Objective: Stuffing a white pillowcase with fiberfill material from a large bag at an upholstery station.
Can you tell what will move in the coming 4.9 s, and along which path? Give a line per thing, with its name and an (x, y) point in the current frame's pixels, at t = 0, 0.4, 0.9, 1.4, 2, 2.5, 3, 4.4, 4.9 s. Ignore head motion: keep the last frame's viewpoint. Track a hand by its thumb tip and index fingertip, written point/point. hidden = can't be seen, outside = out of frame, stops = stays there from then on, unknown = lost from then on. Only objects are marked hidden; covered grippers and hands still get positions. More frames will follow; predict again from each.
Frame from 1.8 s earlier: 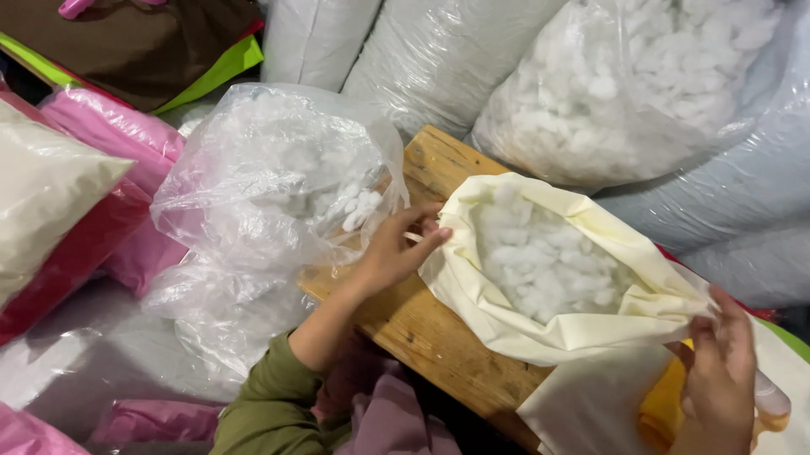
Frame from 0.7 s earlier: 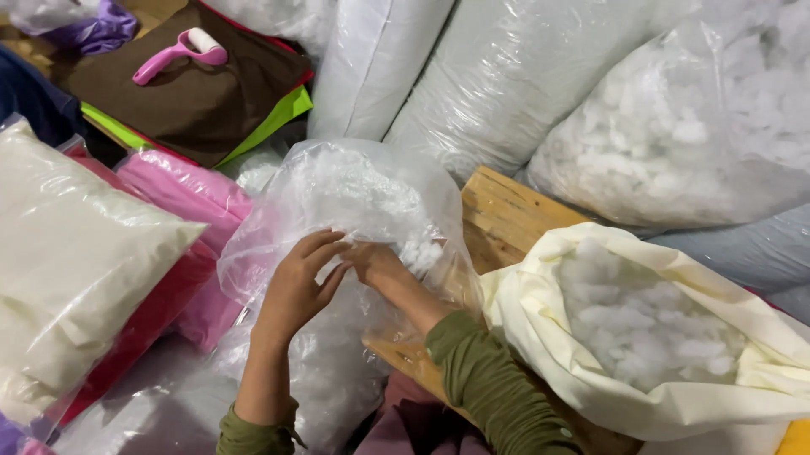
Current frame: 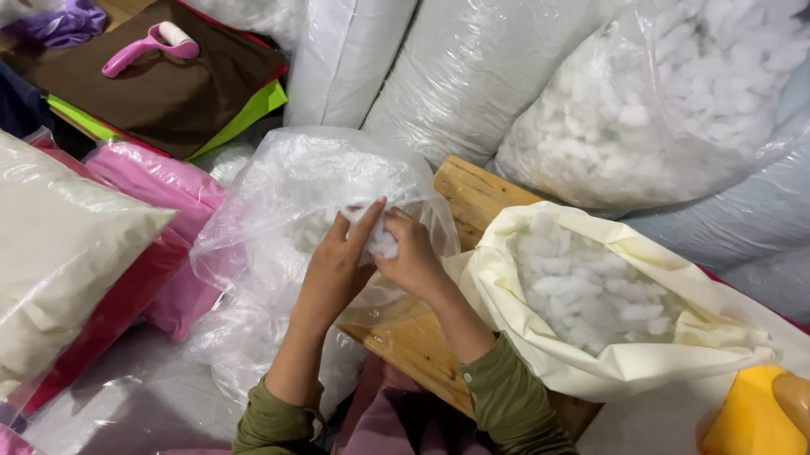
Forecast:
handful of white fiberfill: (377, 235) (376, 233) (479, 274) (680, 294) (657, 270) (619, 243) (642, 261) (597, 254) (609, 251)
left hand: (374, 263)/(381, 199) (342, 244)/(335, 229) (424, 324)/(411, 197) (695, 337)/(715, 277) (665, 280)/(699, 234) (602, 244)/(620, 226) (616, 268)/(627, 251) (624, 247)/(604, 235) (597, 237)/(609, 226)
right hand: (372, 246)/(369, 237) (399, 244)/(394, 242) (498, 298)/(518, 294) (670, 307)/(683, 291) (639, 300)/(665, 280) (658, 305)/(676, 288) (656, 307)/(685, 281) (678, 302)/(682, 298) (650, 294)/(644, 261)

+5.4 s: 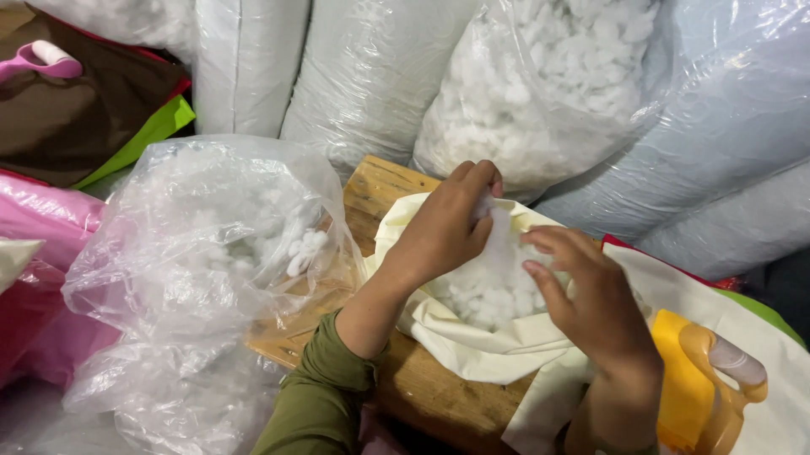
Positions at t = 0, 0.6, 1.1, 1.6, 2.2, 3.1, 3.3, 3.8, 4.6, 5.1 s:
cream-white pillowcase: (487, 297) (487, 297) (487, 297) (487, 297) (487, 297) (487, 297) (487, 297) (490, 284) (484, 285) (517, 336)
handful of white fiberfill: (491, 227) (487, 214) (508, 232) (505, 263) (497, 263) hidden hidden hidden hidden hidden
left hand: (482, 220)/(496, 193) (512, 206)/(508, 201) (491, 198)/(507, 189) (487, 277)/(495, 260) (477, 270)/(488, 259) (481, 303)/(496, 269) (443, 257)/(454, 220) (437, 220)/(437, 187) (395, 279)/(413, 222) (375, 256)/(393, 211)
right hand: (529, 263)/(526, 236) (559, 253)/(552, 247) (556, 241)/(560, 252) (524, 278)/(508, 266) (503, 291)/(491, 273) (543, 292)/(527, 291) (546, 298)/(532, 278) (593, 283)/(595, 259) (621, 276)/(600, 250) (782, 371)/(737, 341)

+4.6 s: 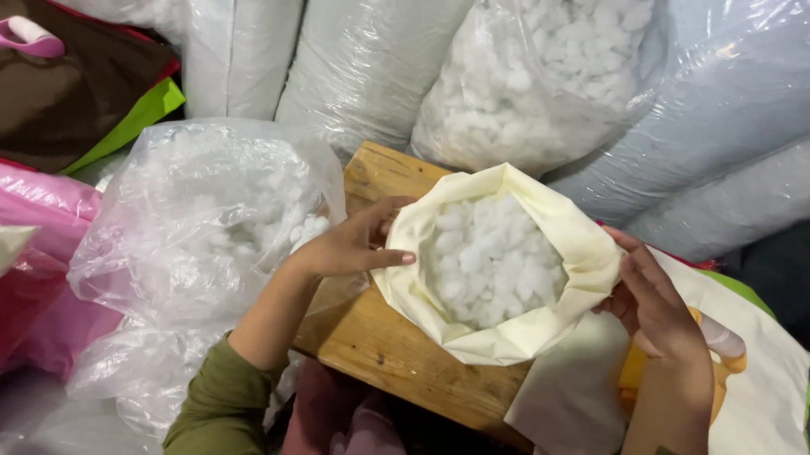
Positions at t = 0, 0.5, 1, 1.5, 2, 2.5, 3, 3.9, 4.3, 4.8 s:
cream-white pillowcase: (496, 265) (531, 315) (506, 323) (544, 248) (509, 247) (486, 231) stops
handful of white fiberfill: hidden hidden hidden hidden hidden hidden hidden (274, 210) (479, 193) (506, 228)
left hand: (411, 259)/(426, 204) (395, 236)/(411, 192) (407, 243)/(424, 228) (402, 145)/(411, 109) (400, 179)/(402, 155) (227, 230)/(220, 194) (207, 178)/(217, 149) (300, 296)/(207, 148) (465, 160)/(455, 176) (479, 216)/(475, 207)
right hand: (624, 257)/(603, 233) (772, 343)/(731, 317) (648, 349)/(646, 311) (761, 234)/(751, 237) (716, 234)/(679, 218) (355, 307)/(338, 299) (228, 257)/(209, 235) (260, 226)/(266, 200) (460, 209)/(465, 168) (541, 244)/(513, 225)

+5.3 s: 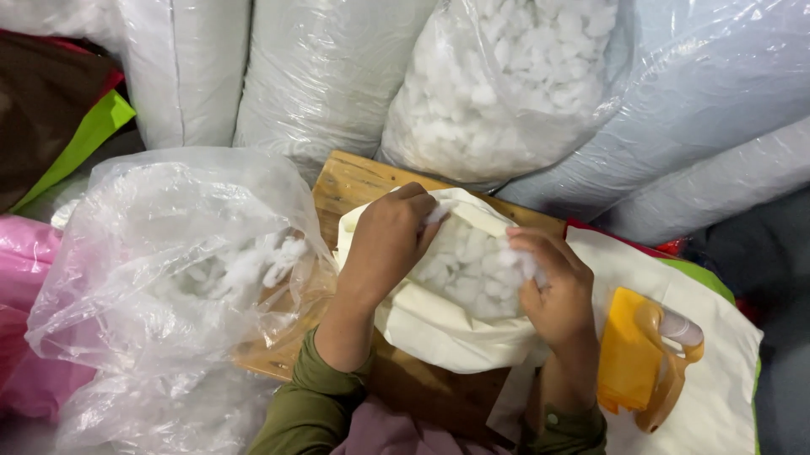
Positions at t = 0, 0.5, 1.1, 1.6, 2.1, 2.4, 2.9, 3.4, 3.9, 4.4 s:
handful of white fiberfill: (475, 243) (459, 232) (481, 256) (437, 236) (463, 234) (510, 271) (492, 282) hidden hidden hidden
left hand: (435, 223)/(430, 221) (484, 217)/(458, 225) (496, 221)/(478, 248) (444, 198)/(417, 226) (470, 204)/(439, 229) (508, 234)/(490, 265) (483, 243)/(488, 245) (415, 266)/(418, 266) (398, 311)/(411, 287) (350, 246)/(362, 216)
right hand: (532, 274)/(505, 244) (487, 275)/(475, 271) (484, 268)/(491, 275) (459, 284)/(448, 286) (472, 272)/(468, 259) (495, 268)/(506, 270) (498, 285)/(491, 263) (483, 297)/(478, 299) (557, 316)/(541, 304) (590, 299)/(586, 273)

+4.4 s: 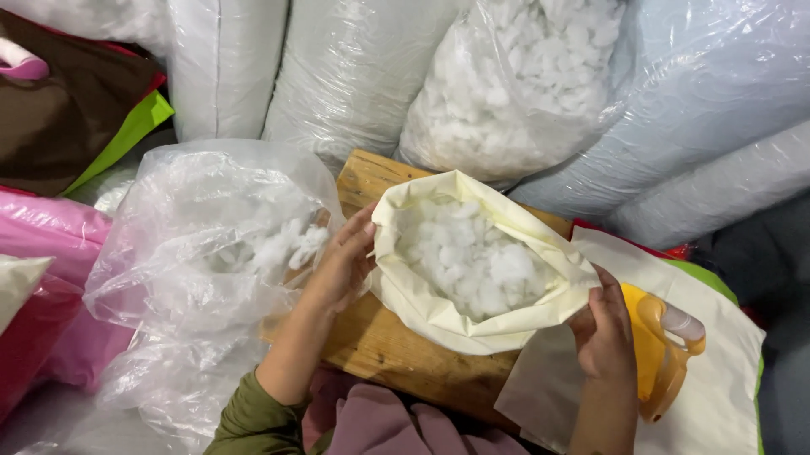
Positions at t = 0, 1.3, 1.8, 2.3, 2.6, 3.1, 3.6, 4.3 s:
cream-white pillowcase: (478, 263) (548, 230) (476, 281) (471, 285) (466, 292) (464, 293) (489, 309) (474, 328)
left hand: (376, 227)/(385, 204) (347, 134)/(369, 119) (324, 292)/(332, 282) (483, 430)/(485, 402) (495, 428)/(501, 415) (487, 416)/(487, 416) (340, 360)/(337, 364) (468, 282)/(464, 247)

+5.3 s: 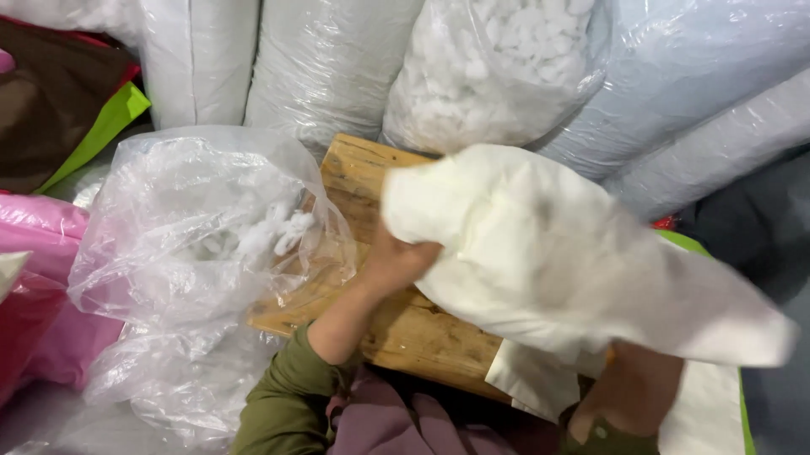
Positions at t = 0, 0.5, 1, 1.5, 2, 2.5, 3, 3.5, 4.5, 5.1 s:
cream-white pillowcase: (544, 253) (525, 285) (477, 278) (464, 265) (455, 268) (463, 267) (454, 268) (453, 266) (456, 273) (507, 194)
left hand: (441, 237)/(437, 195) (477, 257)/(441, 193) (480, 258)/(477, 205) (473, 224)/(462, 193) (455, 237)/(452, 208) (414, 292)/(404, 247) (424, 275)/(407, 237) (437, 270)/(425, 226) (460, 232)/(463, 213) (443, 154)/(423, 108)
right hand: (605, 254)/(632, 234) (664, 259)/(697, 227) (503, 258)/(519, 225) (471, 225)/(486, 201) (459, 248)/(462, 224) (465, 316)/(480, 275) (459, 321)/(477, 277) (457, 301)/(472, 269) (459, 253)/(462, 234) (580, 203)/(651, 169)

